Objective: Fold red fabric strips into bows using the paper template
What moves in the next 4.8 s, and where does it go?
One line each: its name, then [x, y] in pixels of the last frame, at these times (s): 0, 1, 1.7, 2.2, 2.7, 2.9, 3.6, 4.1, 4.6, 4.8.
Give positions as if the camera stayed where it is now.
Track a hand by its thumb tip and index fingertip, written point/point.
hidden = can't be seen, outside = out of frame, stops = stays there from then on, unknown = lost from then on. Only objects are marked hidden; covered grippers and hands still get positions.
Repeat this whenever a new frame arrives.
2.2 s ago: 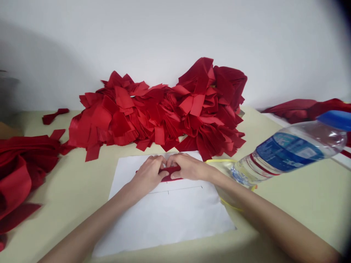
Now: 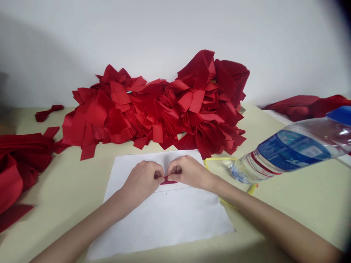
red fabric strip: [167, 180] [166, 180] [166, 181] [167, 182] [167, 186] [167, 187] [165, 192] [165, 194] [164, 191] [164, 191]
left hand: [159, 177]/[163, 185] [156, 182]/[159, 191] [166, 179]/[160, 188] [162, 180]/[158, 189] [164, 183]/[162, 190] [159, 187]/[161, 193] [158, 198]/[162, 199] [159, 194]/[163, 201] [162, 191]/[160, 202] [159, 190]/[159, 203]
right hand: [171, 177]/[169, 178] [172, 183]/[170, 185] [168, 181]/[173, 183] [173, 183]/[172, 186] [168, 184]/[173, 185] [170, 186]/[174, 190] [171, 193]/[173, 195] [170, 193]/[171, 196] [167, 190]/[170, 189] [167, 192]/[170, 190]

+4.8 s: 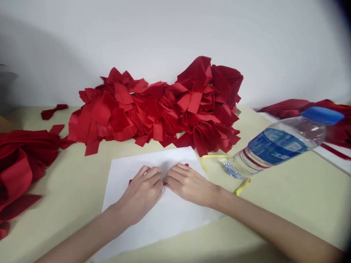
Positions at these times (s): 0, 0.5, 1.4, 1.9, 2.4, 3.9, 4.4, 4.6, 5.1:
red fabric strip: [164, 183] [162, 181] [159, 176] [160, 176] [158, 175] stops
thin red thread: hidden hidden hidden hidden hidden hidden [259, 173] [271, 173] hidden
plastic water bottle with blue cap and label: [279, 146] [279, 146] [279, 146] [279, 146] [279, 146] [273, 144] [271, 143] [271, 142] [275, 150]
left hand: [160, 182]/[159, 194] [157, 180]/[159, 188] [154, 176]/[156, 183] [154, 176]/[157, 183] [153, 175]/[156, 183] [152, 177]/[154, 184] stops
right hand: [167, 184]/[169, 183] [166, 179]/[168, 179] [183, 167]/[175, 161] [208, 177]/[199, 169] [265, 185]/[265, 187] [251, 166]/[255, 151] [253, 178]/[251, 163] [266, 180]/[260, 182] [226, 178]/[218, 180]

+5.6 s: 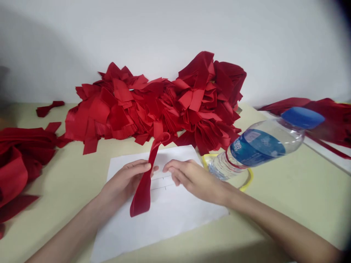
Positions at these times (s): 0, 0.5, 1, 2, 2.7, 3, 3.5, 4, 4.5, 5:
red fabric strip: [149, 169] [161, 201] [162, 207] [146, 188] [144, 180] [151, 188] [153, 181] [156, 177] stops
thin red thread: hidden hidden hidden [166, 186] [178, 189] [207, 183] [216, 182] [220, 184] [210, 180] [211, 179]
left hand: [154, 166]/[152, 172] [162, 201]/[167, 203] [163, 211]/[172, 209] [146, 189]/[150, 194] [147, 178]/[148, 183] [154, 188]/[156, 190] [156, 177]/[158, 182] [157, 172]/[156, 181] stops
right hand: [175, 171]/[165, 174] [156, 215]/[149, 241] [152, 242]/outside [187, 187]/[177, 195] [196, 202]/[196, 188] [152, 203]/[153, 191] [161, 179]/[161, 186] [158, 175]/[159, 180] [160, 173]/[164, 180] [160, 173]/[165, 181]

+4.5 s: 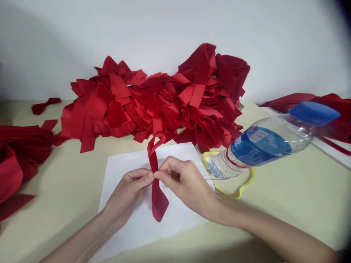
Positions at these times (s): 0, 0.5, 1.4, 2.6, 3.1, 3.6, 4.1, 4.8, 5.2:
red fabric strip: [155, 176] [155, 177] [155, 180] [169, 232] [155, 187] [152, 225] [169, 243] [167, 241] [174, 241]
thin red thread: [211, 179] [212, 179] [160, 172] [168, 214] [225, 174] [218, 176] [165, 221] [165, 220] [173, 218]
left hand: [156, 170]/[156, 183] [157, 173]/[154, 182] [157, 173]/[160, 182] [171, 235]/[167, 224] [157, 182]/[148, 175] [163, 211]/[153, 191] [162, 252]/[167, 213] outside/[164, 219] [166, 253]/[163, 211]
right hand: [158, 172]/[163, 179] [159, 172]/[164, 180] [162, 168]/[164, 178] [165, 206]/[164, 207] [168, 184]/[164, 191] [162, 199]/[164, 207] [163, 203]/[163, 207] [178, 205]/[168, 214] [174, 202]/[170, 206]

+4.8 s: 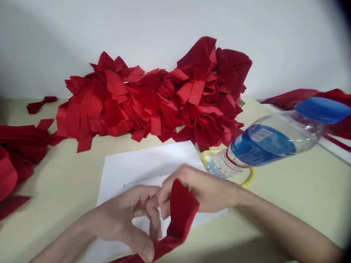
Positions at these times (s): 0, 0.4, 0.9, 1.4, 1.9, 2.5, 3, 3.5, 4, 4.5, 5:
red fabric strip: [163, 245] [171, 245] [149, 190] [187, 251] [156, 189] [147, 174] [152, 179] [161, 205] [149, 184] [153, 182] [155, 185]
thin red thread: [162, 223] [170, 221] [167, 193] [174, 241] [167, 184] [163, 180] [160, 184] [165, 194] [241, 150] [214, 171] [214, 171]
plastic water bottle with blue cap and label: [263, 144] [263, 144] [263, 144] [263, 144] [263, 144] [262, 148] [255, 151] [254, 150] [249, 123] stops
left hand: outside/[161, 223] [163, 259]/[160, 213] [152, 184]/[147, 182] [176, 258]/[171, 234] [159, 181]/[157, 179] [148, 172]/[149, 173] [154, 173]/[156, 174] [166, 207]/[165, 202] [148, 181]/[150, 176] [152, 178]/[154, 174] [156, 183]/[154, 185]
right hand: [175, 207]/[165, 217] [171, 205]/[167, 208] [178, 198]/[178, 200] [172, 223]/[169, 226] [175, 182]/[176, 188] [172, 171]/[150, 159] [162, 187]/[166, 195] [167, 187]/[182, 198] [174, 173]/[177, 177] [190, 157]/[176, 144] [155, 183]/[159, 179]

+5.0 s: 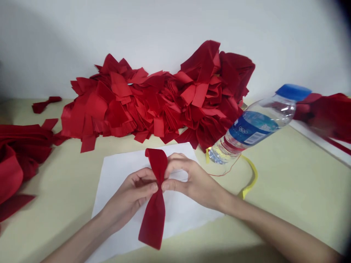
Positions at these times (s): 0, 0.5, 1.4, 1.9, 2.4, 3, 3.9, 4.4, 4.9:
red fabric strip: [160, 187] [160, 184] [162, 180] [162, 185] [162, 168] [162, 170] [163, 178] [163, 173] [165, 172]
left hand: [161, 185]/[159, 186] [161, 185]/[159, 183] [161, 182]/[155, 188] [162, 183]/[158, 188] [148, 174]/[150, 177] [140, 175]/[146, 172] [141, 181]/[144, 188] [136, 176]/[140, 175] [136, 175]/[139, 174]
right hand: [160, 185]/[164, 181] [163, 182]/[161, 175] [167, 169]/[169, 173] [165, 180]/[163, 176] [186, 155]/[187, 158] [183, 160]/[188, 160] [191, 173]/[191, 171] [195, 170]/[193, 165] [192, 167]/[192, 161]

